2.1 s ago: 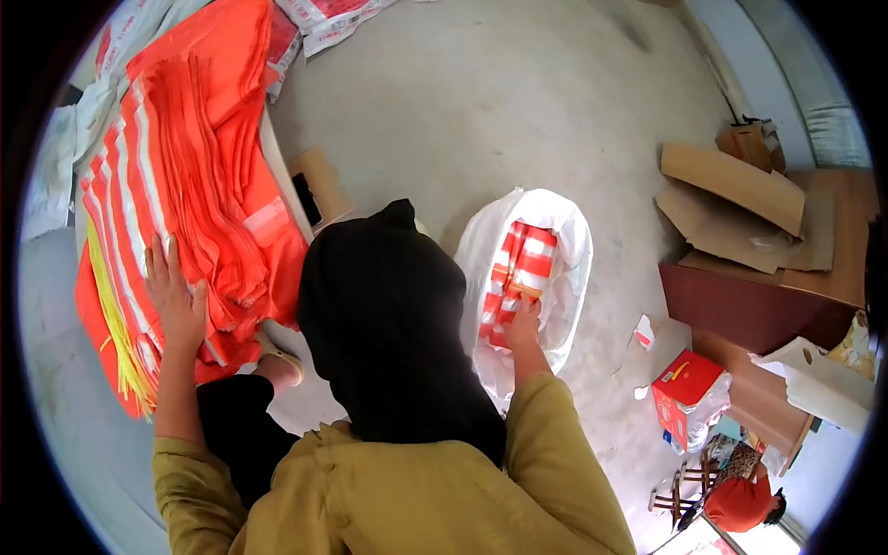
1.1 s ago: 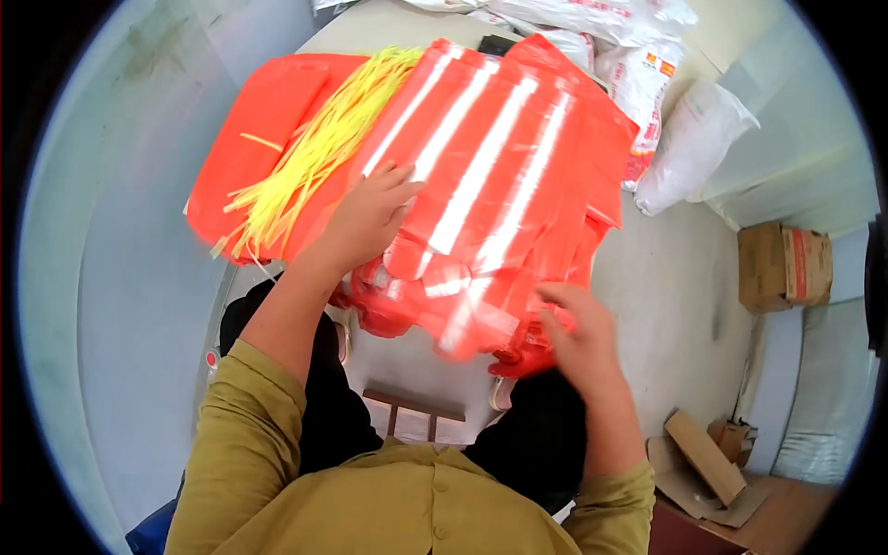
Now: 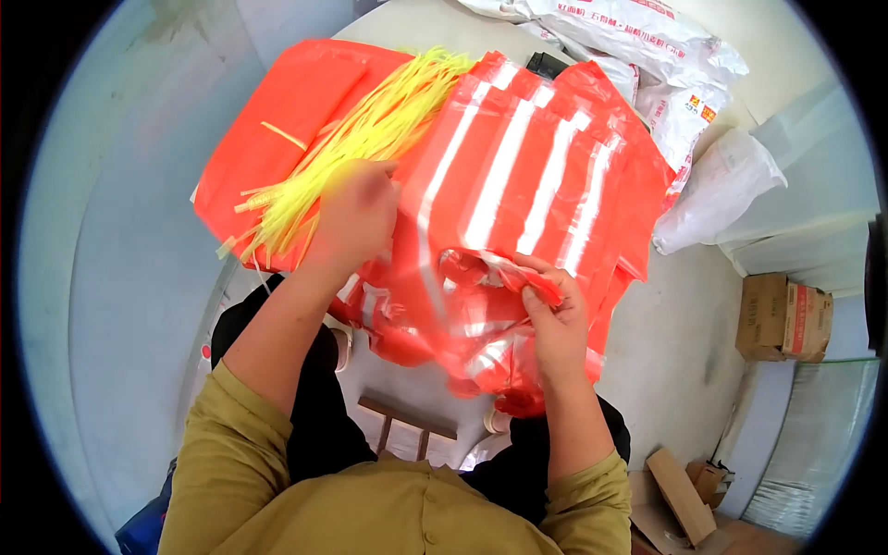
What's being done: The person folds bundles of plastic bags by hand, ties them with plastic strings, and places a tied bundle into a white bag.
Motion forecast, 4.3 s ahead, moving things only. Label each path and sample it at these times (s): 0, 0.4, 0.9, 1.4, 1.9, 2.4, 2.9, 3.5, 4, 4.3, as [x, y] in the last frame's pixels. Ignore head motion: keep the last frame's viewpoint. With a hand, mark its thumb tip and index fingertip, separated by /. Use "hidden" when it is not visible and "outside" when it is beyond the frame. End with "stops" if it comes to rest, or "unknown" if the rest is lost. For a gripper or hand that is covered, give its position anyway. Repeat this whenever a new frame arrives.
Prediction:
bundle of red-and-white striped plastic bags: [506, 215] [503, 215] [508, 209] [510, 209] [507, 214] [479, 241] [480, 242] [495, 216] stops
left hand: [391, 181]/[393, 165] [374, 171]/[392, 166] [390, 186]/[401, 164] [381, 178]/[398, 151] [417, 243]/[408, 175] [351, 315]/[382, 278] [375, 307]/[398, 297] [405, 266]/[400, 252] [431, 321]/[459, 312] [423, 335]/[467, 317]
right hand: [523, 288]/[522, 276] [528, 283]/[530, 266] [556, 278]/[563, 249] [544, 283]/[545, 265] [530, 286]/[532, 267] [474, 359]/[449, 341] [393, 364]/[372, 343] [483, 303]/[488, 285] [484, 340]/[476, 325] [476, 359]/[469, 352]

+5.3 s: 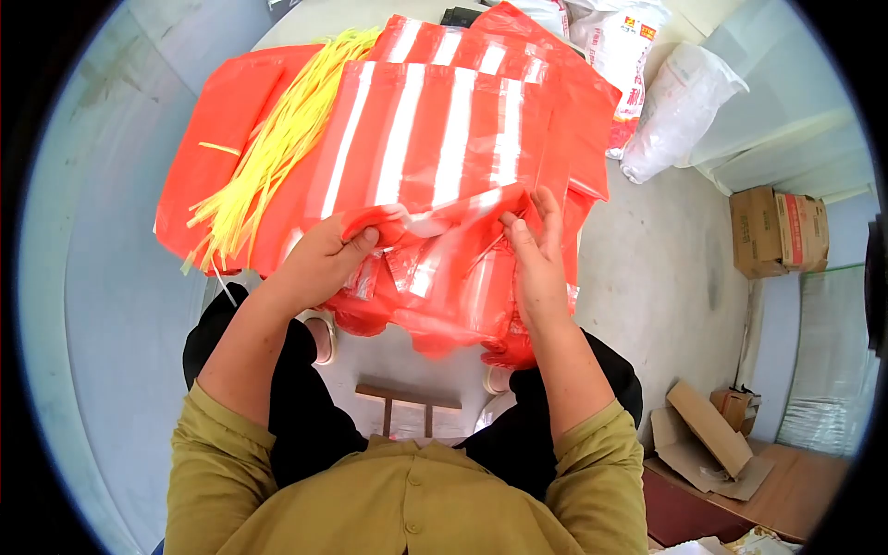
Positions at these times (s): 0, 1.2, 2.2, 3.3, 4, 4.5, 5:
bundle of red-and-white striped plastic bags: [427, 155] [419, 176] [428, 175] [398, 188] [400, 169] [407, 167] [410, 155]
left hand: [377, 231]/[386, 224] [349, 294]/[398, 273] [362, 258]/[380, 237] [370, 304]/[395, 289] [369, 303]/[368, 294] [380, 271]/[370, 270] [372, 278]/[390, 251]
right hand: [517, 219]/[537, 189] [521, 314]/[508, 310] [535, 264]/[538, 227] [477, 320]/[456, 310] [406, 268]/[409, 242] [401, 318]/[392, 293] [425, 283]/[413, 255]

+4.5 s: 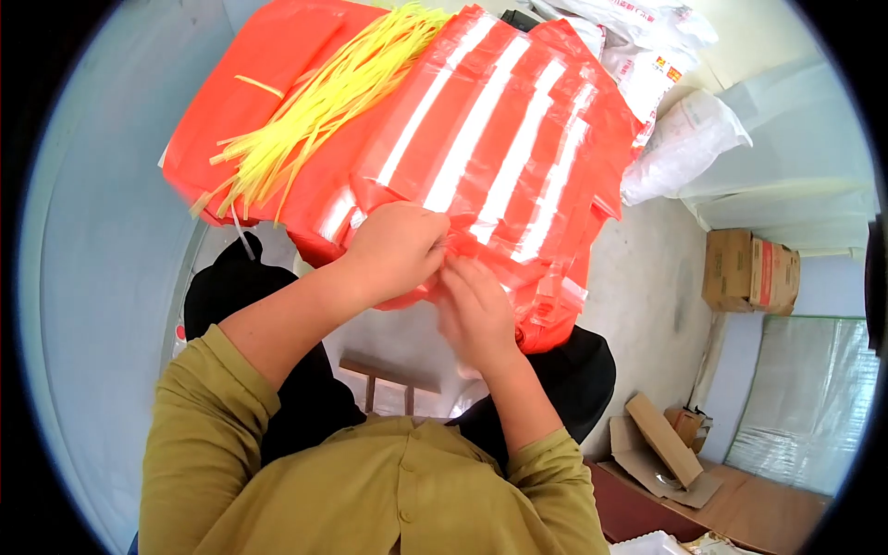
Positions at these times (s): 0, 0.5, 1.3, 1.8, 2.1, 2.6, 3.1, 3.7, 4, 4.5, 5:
bundle of red-and-white striped plastic bags: [483, 155] [486, 145] [486, 146] [479, 161] [491, 170] [493, 172] [507, 162] [503, 202] stops
left hand: [435, 248]/[426, 245] [426, 253]/[451, 230] [395, 219]/[387, 199] [390, 193]/[374, 193] [402, 191]/[397, 187] [388, 230]/[410, 190] [380, 213]/[407, 182] [408, 166]/[397, 172] [408, 161]/[393, 160] [450, 245]/[477, 203] [421, 218]/[462, 183]
right hand: [446, 297]/[446, 271] [473, 266]/[467, 238] [502, 220]/[503, 225] [535, 234]/[537, 205] [556, 254]/[553, 239] [546, 266]/[550, 246] [571, 262]/[568, 238] [582, 248]/[579, 241] [578, 242]/[569, 232] [568, 247]/[567, 232] [528, 262]/[538, 217]

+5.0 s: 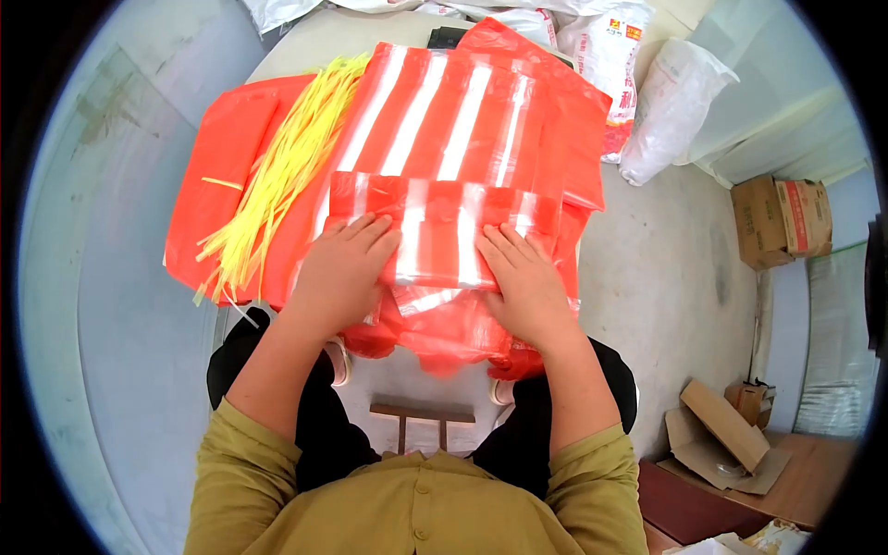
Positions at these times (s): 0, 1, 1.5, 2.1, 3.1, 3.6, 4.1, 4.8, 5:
bundle of red-and-white striped plastic bags: [441, 232] [444, 228] [441, 228] [490, 278] [486, 253] [494, 255] [498, 256] stops
left hand: [367, 273]/[395, 230] [413, 252]/[431, 205] [419, 244]/[426, 207] [476, 307]/[461, 239] [465, 300]/[490, 250] stops
right hand: [489, 289]/[484, 241] [501, 261]/[489, 215] [530, 258]/[524, 230] [539, 260]/[541, 252] [503, 254]/[505, 249] [533, 242]/[534, 225] [485, 269]/[484, 208] [537, 220]/[564, 196] [537, 218]/[559, 199]

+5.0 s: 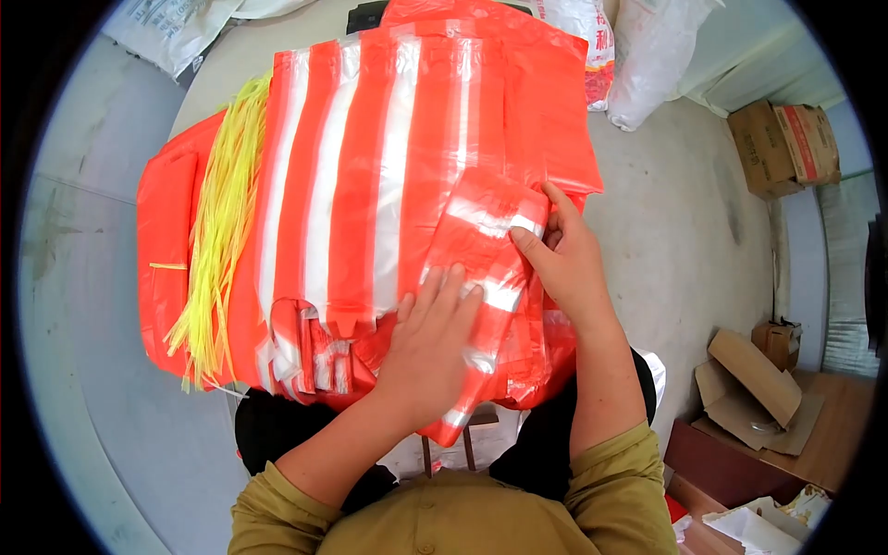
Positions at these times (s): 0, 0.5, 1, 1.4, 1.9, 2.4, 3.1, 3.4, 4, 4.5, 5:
bundle of red-and-white striped plastic bags: [477, 297] [483, 288] [480, 256] [474, 269] [479, 279] [489, 294] [473, 291] [463, 293] [466, 293] [456, 298] [471, 283]
left hand: [444, 350]/[471, 288] [452, 343]/[477, 285] [475, 360]/[484, 303] [453, 390]/[464, 347] [435, 353]/[411, 276] [466, 381]/[450, 281] [455, 384]/[470, 324] [450, 390]/[464, 325] [453, 384]/[464, 328] [428, 394]/[426, 327] [227, 316]/[218, 307]
right hand: [517, 231]/[543, 192] [543, 212]/[550, 190] [462, 299]/[447, 247] [455, 299]/[443, 252] [491, 303]/[513, 231] [516, 283]/[538, 221] [472, 297]/[516, 212] [486, 296]/[471, 273] [458, 309]/[465, 286] [474, 300]/[494, 280] [481, 291]/[499, 273]

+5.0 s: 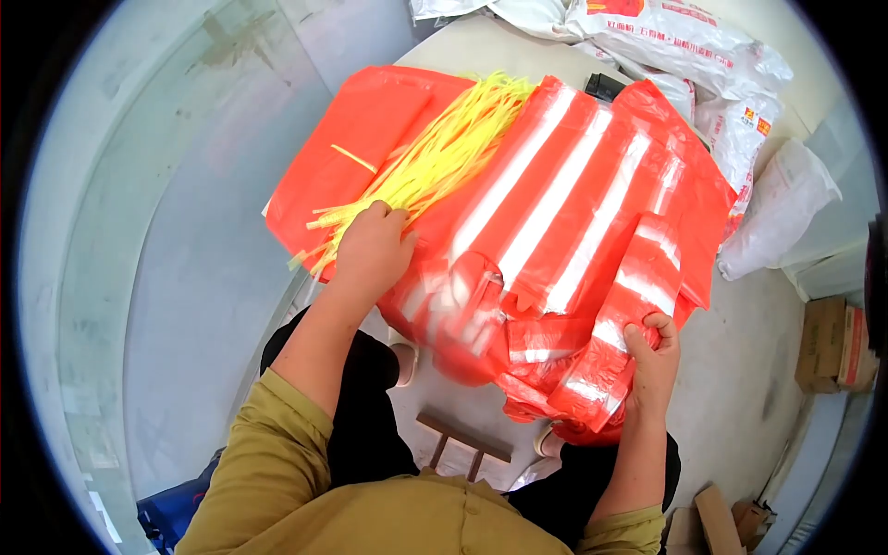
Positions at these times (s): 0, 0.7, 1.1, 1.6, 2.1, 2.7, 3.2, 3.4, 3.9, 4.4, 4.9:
bundle of red-and-white striped plastic bags: [624, 319] [636, 328] [631, 335] [625, 332] [627, 328] [634, 330] [626, 329] [626, 330] [630, 331] stops
yellow plastic string: hidden [471, 205] [607, 264] [596, 279] [655, 354] [676, 336] [660, 320] [648, 316] [632, 299] [639, 312] [627, 299]
left hand: [410, 234]/[402, 221] [443, 200]/[468, 202] [621, 309]/[630, 323] [627, 331]/[617, 300] [624, 320]/[616, 276] [605, 306]/[608, 281] [586, 307]/[597, 273] [594, 320]/[614, 291] [601, 336]/[629, 314] [604, 332]/[636, 311] [601, 345]/[643, 298]
right hand: [629, 328]/[644, 321] [646, 327]/[658, 321] [635, 337]/[644, 321] [651, 350]/[654, 323] [671, 364]/[669, 370] [712, 343]/[686, 331] [662, 336]/[661, 294] [636, 337]/[646, 298] [614, 348]/[632, 293] [618, 326]/[627, 295] [606, 325]/[604, 314]

